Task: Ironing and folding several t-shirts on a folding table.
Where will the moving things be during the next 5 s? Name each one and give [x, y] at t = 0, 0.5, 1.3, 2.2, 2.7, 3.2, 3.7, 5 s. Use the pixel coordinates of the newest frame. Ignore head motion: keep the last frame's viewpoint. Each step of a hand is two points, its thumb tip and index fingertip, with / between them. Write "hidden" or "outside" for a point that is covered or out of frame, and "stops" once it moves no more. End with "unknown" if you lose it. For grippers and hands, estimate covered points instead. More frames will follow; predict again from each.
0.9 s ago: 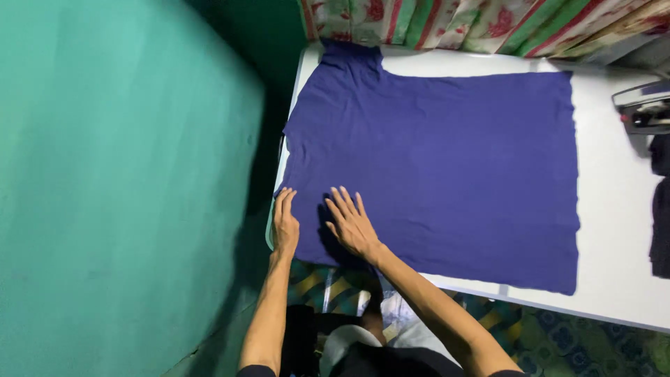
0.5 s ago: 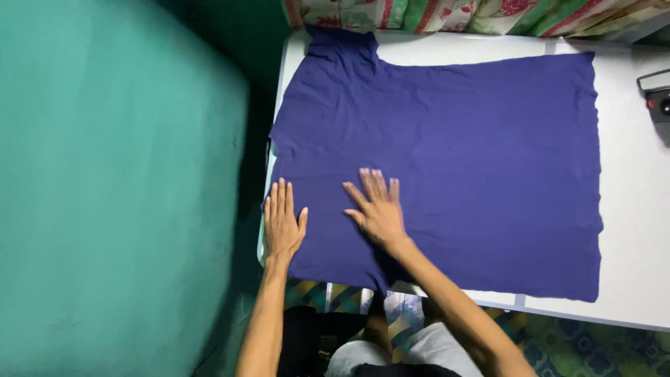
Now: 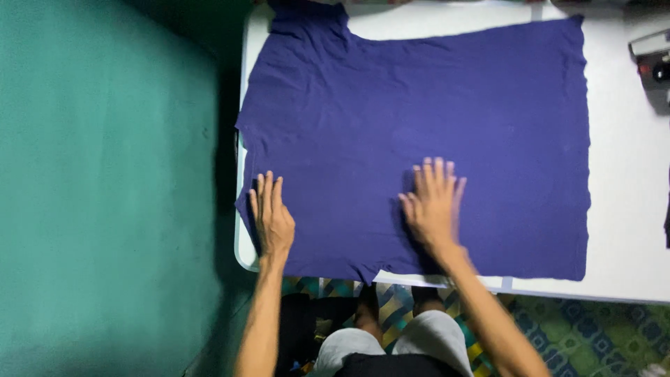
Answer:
purple t-shirt: [417, 155] [432, 149] [429, 160] [424, 170] [438, 175] [454, 178] stops
left hand: [282, 200]/[278, 178] [307, 200]/[292, 176] [347, 208]/[334, 181] [313, 179]/[289, 157] [424, 206]/[416, 179] [503, 176]/[495, 136] [501, 163]/[493, 119] [473, 152]/[459, 113]
right hand: [404, 195]/[421, 165] [446, 229]/[457, 196] [523, 227]/[546, 203] [573, 199]/[601, 177] [550, 194]/[572, 172] [557, 165]/[584, 127] [555, 158]/[590, 119] [541, 146]/[584, 112]

